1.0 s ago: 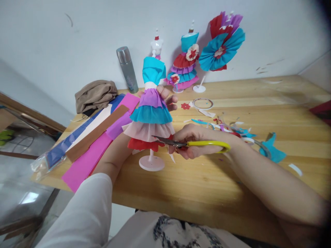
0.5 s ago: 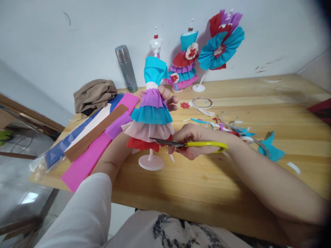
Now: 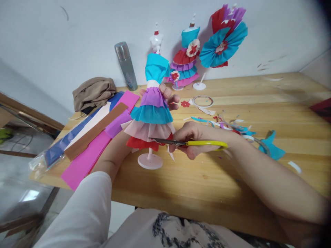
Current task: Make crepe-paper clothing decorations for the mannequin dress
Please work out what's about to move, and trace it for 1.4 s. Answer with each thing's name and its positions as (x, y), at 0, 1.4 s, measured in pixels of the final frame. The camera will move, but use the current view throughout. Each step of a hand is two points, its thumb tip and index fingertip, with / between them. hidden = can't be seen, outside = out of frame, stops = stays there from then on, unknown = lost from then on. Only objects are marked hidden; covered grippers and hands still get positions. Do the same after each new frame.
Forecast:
left hand: (138, 75)/(159, 93) (144, 77)/(159, 94)

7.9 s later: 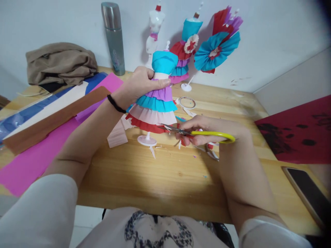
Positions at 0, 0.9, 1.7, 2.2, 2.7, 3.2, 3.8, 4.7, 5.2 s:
yellow-handled scissors: (192, 133) (189, 133) (190, 134) (189, 136) (189, 142) (196, 133) (189, 134) (189, 135) (186, 137)
right hand: (190, 145)/(183, 143) (185, 149)/(180, 143) (189, 150)/(179, 144) (187, 152)/(178, 144) (192, 162)/(182, 150) (194, 148)/(185, 144) (183, 148)/(177, 143) (185, 148)/(178, 144) (182, 151)/(177, 146)

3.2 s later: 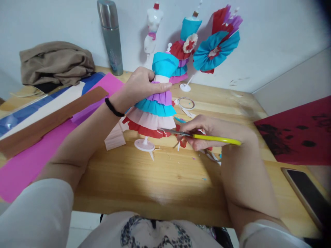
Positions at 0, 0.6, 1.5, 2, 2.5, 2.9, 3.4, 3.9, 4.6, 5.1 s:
small mannequin in tiered teal, purple, pink and red paper dress: (157, 101) (158, 103) (159, 105) (161, 108) (161, 110) (161, 110) (160, 109) (159, 109) (159, 107) (155, 96)
yellow-handled scissors: (194, 136) (188, 137) (188, 138) (185, 140) (182, 140) (182, 140) (183, 139) (183, 138) (185, 143) (199, 137)
left hand: (170, 85)/(149, 90) (173, 91)/(151, 92) (171, 91)/(154, 95) (175, 96)/(152, 95) (177, 98)/(158, 98) (177, 98)/(156, 98) (174, 97)/(152, 96) (175, 97)/(152, 96) (172, 95)/(152, 94) (166, 79)/(153, 86)
right hand: (192, 152)/(183, 147) (182, 152)/(176, 145) (184, 152)/(176, 146) (181, 155)/(176, 149) (178, 156)/(180, 150) (180, 157)/(176, 151) (179, 153)/(179, 151) (179, 155)/(178, 150) (184, 163)/(176, 151) (193, 154)/(183, 148)

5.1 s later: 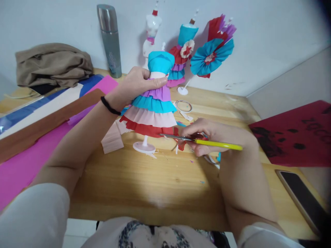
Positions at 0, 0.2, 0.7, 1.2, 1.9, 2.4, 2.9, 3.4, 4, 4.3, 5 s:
small mannequin in tiered teal, purple, pink and red paper dress: (154, 99) (154, 101) (155, 103) (156, 105) (155, 105) (155, 105) (157, 106) (157, 107) (157, 107) (157, 107) (153, 103)
yellow-handled scissors: (197, 141) (195, 140) (196, 138) (195, 140) (193, 140) (196, 143) (192, 139) (189, 139) (188, 139) (188, 139) (193, 145)
left hand: (165, 83)/(152, 90) (165, 87)/(152, 93) (165, 90)/(154, 96) (170, 93)/(158, 99) (169, 93)/(155, 99) (167, 92)/(155, 99) (170, 94)/(159, 100) (169, 95)/(157, 102) (169, 96)/(157, 101) (168, 96)/(157, 102) (167, 90)/(152, 95)
right hand: (192, 158)/(182, 152) (190, 155)/(181, 150) (191, 154)/(181, 149) (191, 156)/(182, 150) (191, 157)/(181, 150) (195, 162)/(182, 152) (196, 156)/(180, 149) (187, 156)/(178, 150) (188, 157)/(179, 153) (188, 158)/(182, 153) (196, 168)/(182, 155)

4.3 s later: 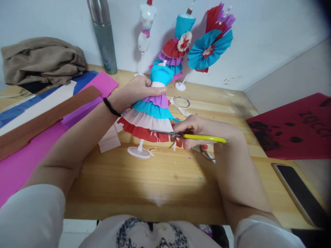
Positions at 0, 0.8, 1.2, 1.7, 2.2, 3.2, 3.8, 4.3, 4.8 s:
small mannequin in tiered teal, purple, pink and red paper dress: (153, 104) (149, 99) (145, 95) (149, 101) (150, 103) (150, 103) (148, 100) (146, 97) (145, 91)
yellow-handled scissors: (185, 136) (190, 142) (199, 143) (190, 136) (189, 137) (188, 137) (185, 144) (186, 138) (168, 152)
left hand: (164, 92)/(153, 98) (163, 86)/(147, 91) (156, 78)/(153, 88) (161, 89)/(154, 95) (162, 92)/(153, 98) (164, 92)/(155, 98) unknown
right hand: (185, 155)/(179, 150) (193, 165)/(180, 152) (207, 169)/(182, 152) (186, 154)/(179, 146) (185, 154)/(177, 146) (185, 153)/(178, 147) (187, 164)/(181, 153) (181, 155)/(177, 147) (164, 162)/(165, 155)

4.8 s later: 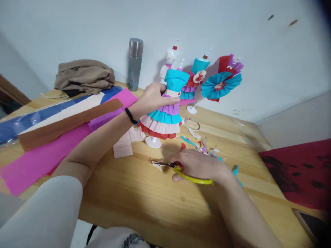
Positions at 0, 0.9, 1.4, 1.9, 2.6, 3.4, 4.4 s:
small mannequin in tiered teal, purple, pink and red paper dress: (166, 110) (171, 113) hidden hidden (175, 117) (175, 123) (174, 123)
yellow-handled scissors: (178, 169) (172, 169) (185, 161) (194, 170) (200, 157) (195, 155) (195, 155)
left hand: (180, 99)/(164, 100) (184, 104)/(175, 101) unknown
right hand: (173, 179)/(174, 171) (167, 177)/(165, 171) (177, 174)/(178, 163) (185, 183)/(184, 172) (207, 171)/(184, 163) (197, 167)/(180, 162) (199, 169)/(181, 162)

